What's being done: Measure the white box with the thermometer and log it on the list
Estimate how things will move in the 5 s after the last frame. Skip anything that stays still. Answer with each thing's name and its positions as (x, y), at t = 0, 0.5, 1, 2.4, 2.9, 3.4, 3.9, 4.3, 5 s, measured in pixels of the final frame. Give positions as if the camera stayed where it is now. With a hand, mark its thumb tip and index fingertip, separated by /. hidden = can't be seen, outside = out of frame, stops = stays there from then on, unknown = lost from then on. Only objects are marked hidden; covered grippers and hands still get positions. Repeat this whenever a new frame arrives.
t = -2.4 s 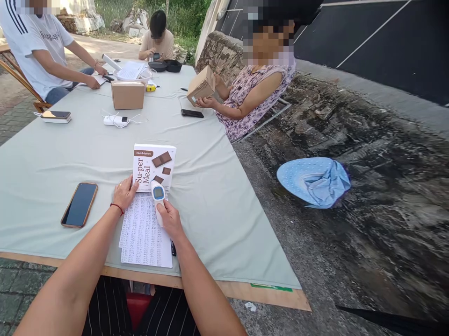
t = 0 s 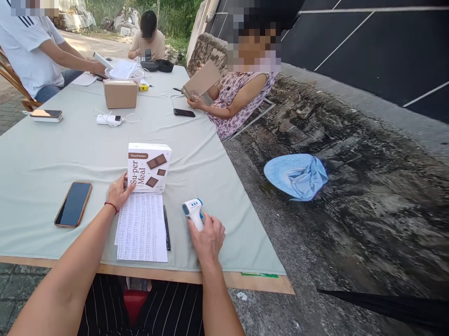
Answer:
black pen: (166, 228) (169, 227) (178, 222) (183, 229) (182, 229) (182, 230) (181, 229) (183, 230) (172, 230)
left hand: (134, 183)/(130, 174) (135, 185)/(130, 175) (139, 189)/(133, 177) (144, 199)/(134, 175) (145, 199)/(135, 175) (144, 199)/(135, 174) (144, 199)/(135, 174) (144, 199)/(135, 175) (140, 187)/(133, 173)
right hand: (193, 218)/(201, 213) (168, 219)/(168, 211) (176, 219)/(177, 210) (168, 223)/(167, 225) (167, 224)/(166, 226) (168, 223)/(167, 226) (168, 223)/(168, 226) (169, 223)/(169, 226) (177, 221)/(170, 211)

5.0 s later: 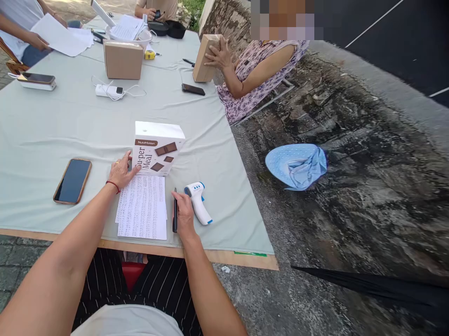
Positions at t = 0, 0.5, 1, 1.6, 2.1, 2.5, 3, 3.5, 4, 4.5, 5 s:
white and blue infrared thermometer: (198, 201) (198, 201) (186, 181) (165, 154) (164, 154) (180, 183) (193, 197) (195, 193) (198, 198) stops
black pen: (175, 210) (170, 211) (170, 211) (170, 211) (170, 211) (170, 211) (170, 211) (170, 211) (173, 208) (190, 207) (185, 207)
left hand: (140, 167)/(133, 153) (133, 160)/(131, 156) (133, 160)/(132, 155) (133, 161)/(132, 156) (133, 161)/(132, 156) (134, 161)/(131, 154) (134, 162)/(130, 152) (137, 166)/(131, 152) (140, 169)/(134, 153) (144, 180)/(131, 148) (144, 180)/(132, 149)
right hand: (176, 202)/(169, 193) (181, 201)/(172, 192) (182, 182)/(180, 188) (161, 155)/(159, 163) (160, 155)/(159, 163) (174, 184)/(171, 186) (185, 200)/(180, 195) (189, 197)/(198, 194) (171, 199)/(173, 190) (179, 200)/(177, 195) (168, 204)/(168, 204)

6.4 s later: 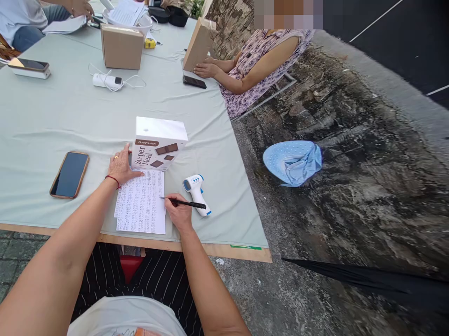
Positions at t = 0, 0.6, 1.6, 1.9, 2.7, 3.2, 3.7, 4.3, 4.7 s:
white and blue infrared thermometer: (197, 193) (197, 193) (197, 193) (197, 193) (163, 174) (155, 172) (156, 172) (192, 196) (197, 193)
black pen: (184, 203) (185, 203) (179, 208) (167, 204) stops
left hand: (143, 175)/(131, 142) (143, 175)/(131, 142) (141, 166)/(130, 141) (137, 157)/(129, 142) (133, 154)/(133, 147) stops
right hand: (167, 199)/(165, 201) (168, 199)/(166, 201) (173, 196)/(169, 190) (174, 196)/(163, 187) (160, 179)/(160, 177) (150, 174)/(151, 175) (150, 174)/(152, 177) (183, 199)/(181, 198) (189, 197)/(190, 192)

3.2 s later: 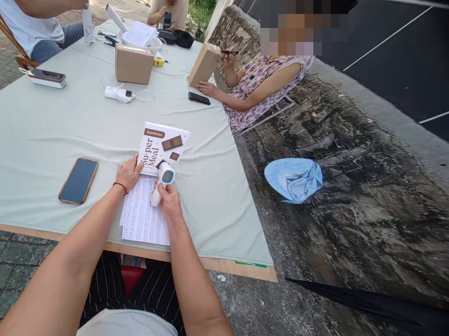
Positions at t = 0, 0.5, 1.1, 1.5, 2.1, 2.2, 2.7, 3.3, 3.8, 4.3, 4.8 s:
white and blue infrared thermometer: (163, 181) (164, 181) (200, 208) stops
black pen: (177, 215) (177, 215) (177, 215) (177, 215) (177, 215) (177, 215) (189, 217) (197, 220) (194, 216) stops
left hand: (142, 163)/(140, 155) (142, 163)/(140, 155) (141, 162)/(139, 154) (141, 163)/(139, 154) (147, 176)/(142, 156) (148, 179)/(142, 156) (150, 182)/(142, 156) stops
right hand: (158, 183)/(157, 184) (158, 182)/(159, 185) (191, 210)/(189, 209) (196, 208)/(196, 203) (181, 201)/(186, 197) (173, 202)/(177, 198) (190, 208)/(187, 199) (181, 209)/(173, 205) (172, 210)/(170, 210) stops

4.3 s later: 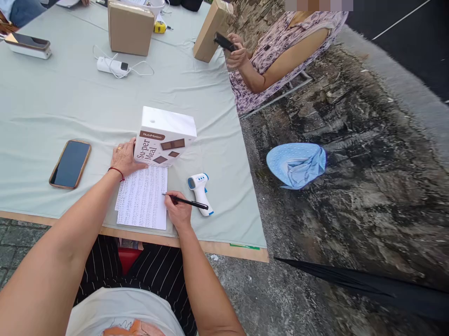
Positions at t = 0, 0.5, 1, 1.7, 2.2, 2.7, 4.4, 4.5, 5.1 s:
white and blue infrared thermometer: (200, 192) (200, 192) (200, 192) (200, 192) (200, 192) (200, 192) (172, 140) (172, 140) (182, 164)
black pen: (187, 202) (187, 201) (187, 201) (187, 201) (188, 202) (188, 206) (166, 203) stops
left hand: (147, 167)/(137, 140) (147, 167)/(138, 140) (147, 167)/(138, 140) (147, 167)/(138, 140) (146, 166)/(138, 141) (147, 160)/(139, 140) (137, 146)/(134, 138) stops
right hand: (167, 196)/(165, 196) (167, 197)/(165, 196) (168, 196)/(166, 197) (169, 196)/(166, 196) (170, 197)/(167, 197) (175, 194)/(172, 191) (170, 144)/(161, 146) (170, 144)/(161, 147) (178, 169)/(172, 167)

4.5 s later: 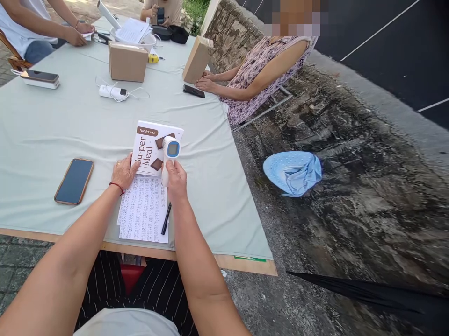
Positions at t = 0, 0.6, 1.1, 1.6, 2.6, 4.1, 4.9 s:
white and blue infrared thermometer: (170, 156) (180, 178) (194, 196) (198, 195) (199, 201) stops
black pen: (166, 217) (166, 217) (166, 217) (166, 217) (191, 216) stops
left hand: (138, 162)/(135, 154) (139, 162)/(135, 154) (142, 165)/(135, 154) (143, 167)/(137, 155) (144, 176)/(139, 158) stops
right hand: (168, 159)/(161, 162) (177, 183)/(171, 180) (191, 202)/(191, 195) (189, 200)/(189, 191) (172, 209)/(171, 210) stops

